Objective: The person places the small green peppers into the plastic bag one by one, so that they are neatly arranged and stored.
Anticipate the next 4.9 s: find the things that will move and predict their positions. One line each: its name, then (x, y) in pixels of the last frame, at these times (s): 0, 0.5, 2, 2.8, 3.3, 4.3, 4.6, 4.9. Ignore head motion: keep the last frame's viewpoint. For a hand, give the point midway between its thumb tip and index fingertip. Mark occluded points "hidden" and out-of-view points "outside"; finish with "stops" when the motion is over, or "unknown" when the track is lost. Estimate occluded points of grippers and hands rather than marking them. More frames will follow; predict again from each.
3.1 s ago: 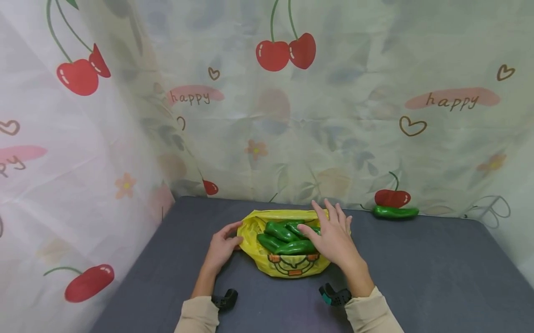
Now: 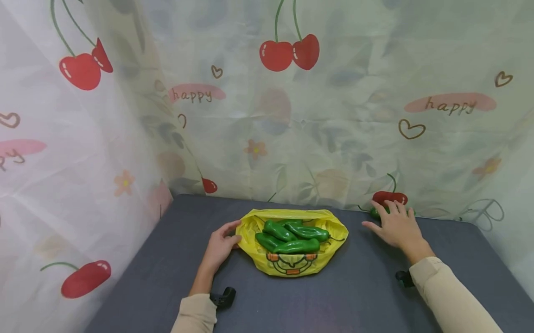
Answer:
small green pepper: (392, 214) (390, 215) (392, 217) (380, 215) (374, 213) (352, 204) (344, 204) (334, 207)
right hand: (364, 210) (377, 213) (382, 214) (372, 213) (365, 213) (347, 203) (339, 203) (330, 206)

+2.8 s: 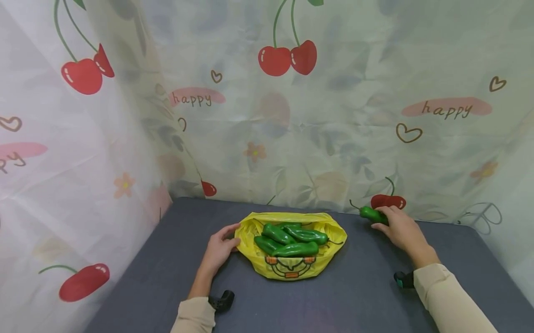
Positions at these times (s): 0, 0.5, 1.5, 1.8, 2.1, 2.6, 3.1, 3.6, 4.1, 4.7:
small green pepper: (379, 217) (372, 216) (350, 207) (342, 206) (332, 209) (318, 209) (303, 210) (286, 216) (277, 219) (272, 219)
right hand: (370, 216) (363, 215) (345, 206) (338, 206) (328, 209) (316, 210) (302, 211) (286, 215) (276, 218) (272, 217)

